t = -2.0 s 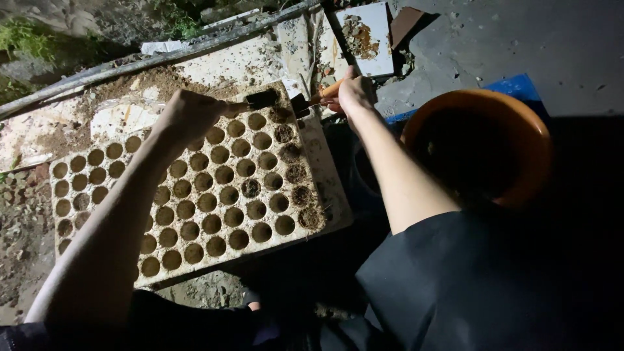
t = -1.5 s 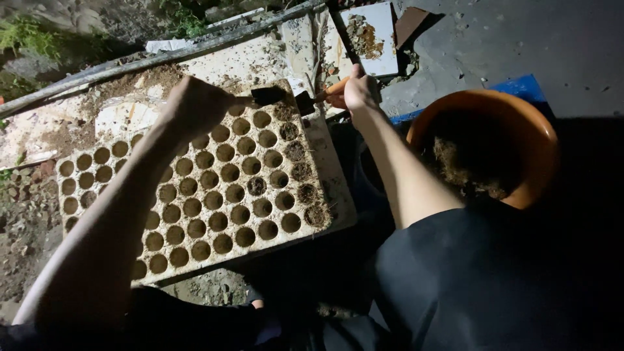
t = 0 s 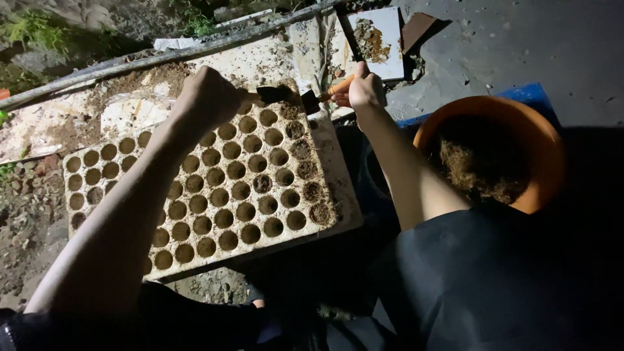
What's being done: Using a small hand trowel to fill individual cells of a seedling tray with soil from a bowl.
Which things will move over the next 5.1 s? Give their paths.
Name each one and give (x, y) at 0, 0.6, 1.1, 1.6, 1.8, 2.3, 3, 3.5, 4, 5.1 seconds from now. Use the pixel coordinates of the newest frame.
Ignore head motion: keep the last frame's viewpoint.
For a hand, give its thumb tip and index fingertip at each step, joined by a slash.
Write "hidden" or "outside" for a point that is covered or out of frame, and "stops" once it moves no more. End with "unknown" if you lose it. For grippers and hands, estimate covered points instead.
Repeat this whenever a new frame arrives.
small black-bladed trowel: (256, 96) (211, 126) (209, 166) (210, 172) stops
orange-handled metal trowel: (331, 92) (369, 51) (328, 59) (327, 60) (322, 58) (312, 63) (313, 62) (307, 67) (305, 57) (306, 66)
left hand: (246, 95)/(242, 97) (196, 131)/(193, 170) (191, 184)/(201, 193) (193, 191)/(199, 186) (192, 192)/(200, 188) (193, 191)/(202, 188) (192, 192)/(201, 190) (193, 193)/(201, 186) (190, 194)/(198, 197) (193, 194)/(201, 201)
right hand: (364, 64)/(362, 77) (400, 26)/(408, 20) (354, 15)/(349, 19) (343, 18)/(345, 26) (333, 18)/(335, 12) (317, 26)/(323, 31) (314, 33)/(324, 33) (301, 44)/(304, 48) (304, 31)/(305, 24) (300, 43)/(306, 44)

